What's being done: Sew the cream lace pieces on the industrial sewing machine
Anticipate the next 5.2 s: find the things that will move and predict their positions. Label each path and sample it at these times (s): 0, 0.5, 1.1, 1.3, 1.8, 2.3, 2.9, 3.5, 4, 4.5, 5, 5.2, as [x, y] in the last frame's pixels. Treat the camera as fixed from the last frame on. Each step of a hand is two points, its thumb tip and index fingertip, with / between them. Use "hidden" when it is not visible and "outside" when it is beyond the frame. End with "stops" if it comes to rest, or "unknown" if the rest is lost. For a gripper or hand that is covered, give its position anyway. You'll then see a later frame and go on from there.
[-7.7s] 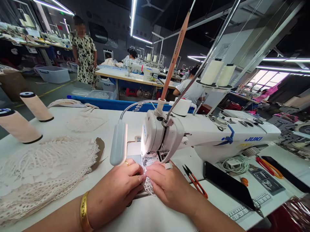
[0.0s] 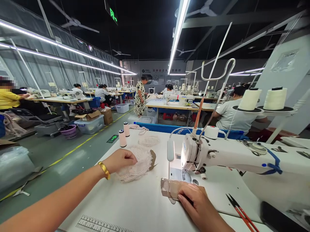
cream lace piece: [134, 164] [186, 213] [186, 213] [187, 209] [187, 204] [188, 203] [188, 203] [188, 198] [190, 196] [188, 189] [188, 180] [187, 177]
left hand: [138, 161]/[134, 165] [176, 200]/[172, 198] [178, 193]/[176, 186] [181, 189]/[177, 187] [185, 184]/[180, 189] [189, 185]/[181, 192] [185, 182]/[187, 190] [184, 181]/[186, 186] [184, 183]/[187, 183] [179, 201]/[184, 193] [180, 179]/[182, 181] [182, 178]/[184, 184]
right hand: [180, 194]/[183, 203] [184, 188]/[183, 182] [183, 199]/[189, 195] [187, 193]/[192, 193] [186, 190]/[187, 185] [189, 185]/[191, 190] [190, 180]/[188, 181] [193, 183]/[187, 183] [194, 182]/[187, 180] [190, 198]/[188, 188] [193, 180]/[191, 182] [194, 175]/[192, 179]

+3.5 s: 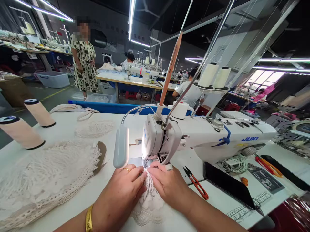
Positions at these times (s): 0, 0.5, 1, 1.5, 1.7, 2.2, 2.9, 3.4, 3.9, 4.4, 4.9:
cream lace piece: [149, 197] [150, 193] [148, 185] [148, 177] [147, 173] [145, 175] [147, 178] [147, 176] [146, 171] [147, 166] [145, 169]
left hand: [143, 179]/[146, 182] [143, 180]/[148, 178] [138, 206]/[143, 193] [139, 179]/[141, 182] [141, 176]/[143, 182] [150, 180]/[139, 187] [143, 183]/[144, 198] [143, 186]/[144, 201] [143, 178]/[143, 187] [146, 166]/[144, 177] [135, 185]/[144, 196]
right hand: [154, 175]/[147, 176] [155, 172]/[148, 173] [150, 196]/[149, 184] [155, 174]/[152, 178] [155, 168]/[153, 172] [154, 170]/[153, 177] [151, 185]/[152, 191] [150, 195]/[158, 197] [150, 186]/[154, 184] [154, 170]/[148, 170] [157, 185]/[151, 192]

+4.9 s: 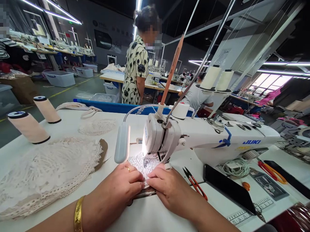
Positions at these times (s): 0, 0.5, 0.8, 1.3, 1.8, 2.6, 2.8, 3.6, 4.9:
cream lace piece: [144, 168] [143, 162] [143, 162] [144, 162] [143, 161] [139, 162] [139, 180] [147, 184] [144, 166]
left hand: [135, 183]/[143, 194] [136, 176]/[141, 184] [137, 177]/[141, 188] [137, 173]/[139, 183] [137, 169]/[139, 176] [140, 173]/[132, 179] [137, 170]/[134, 180] [143, 179]/[143, 188] [137, 181]/[139, 195]
right hand: [156, 184]/[150, 190] [158, 180]/[148, 182] [160, 180]/[148, 180] [161, 178]/[149, 175] [159, 174]/[148, 171] [158, 176]/[146, 172] [155, 182]/[144, 184] [160, 179]/[153, 186] [157, 181]/[147, 184]

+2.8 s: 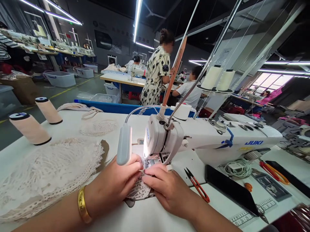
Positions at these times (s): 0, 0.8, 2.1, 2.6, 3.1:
cream lace piece: [141, 180] [149, 185] [146, 167] [142, 160] [138, 159]
left hand: [139, 171]/[136, 181] [145, 180]/[145, 189] [139, 182]/[141, 196] [140, 170]/[144, 177] [131, 159]/[140, 157]
right hand: [157, 183]/[146, 185] [162, 180]/[155, 187] [159, 182]/[149, 185] [161, 176]/[148, 170] [160, 176]/[147, 172]

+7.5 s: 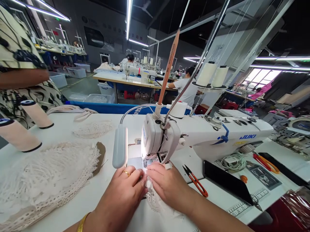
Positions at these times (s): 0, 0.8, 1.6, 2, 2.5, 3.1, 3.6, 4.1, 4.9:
cream lace piece: [153, 193] [154, 184] [150, 165] [150, 166] [150, 170] [151, 172] [150, 171] [149, 167] [140, 171]
left hand: [143, 181]/[146, 185] [143, 177]/[149, 175] [139, 177]/[145, 178] [144, 170]/[144, 178] [142, 180]/[147, 187] [140, 180]/[150, 183] [141, 171]/[144, 178] [134, 158]/[142, 156] [137, 178]/[140, 190]
right hand: [154, 177]/[147, 180] [156, 170]/[149, 172] [155, 170]/[151, 172] [151, 171]/[150, 176] [147, 188]/[154, 190] [148, 187]/[152, 185] [149, 181]/[148, 174] [151, 178]/[148, 169] [155, 178]/[149, 179]

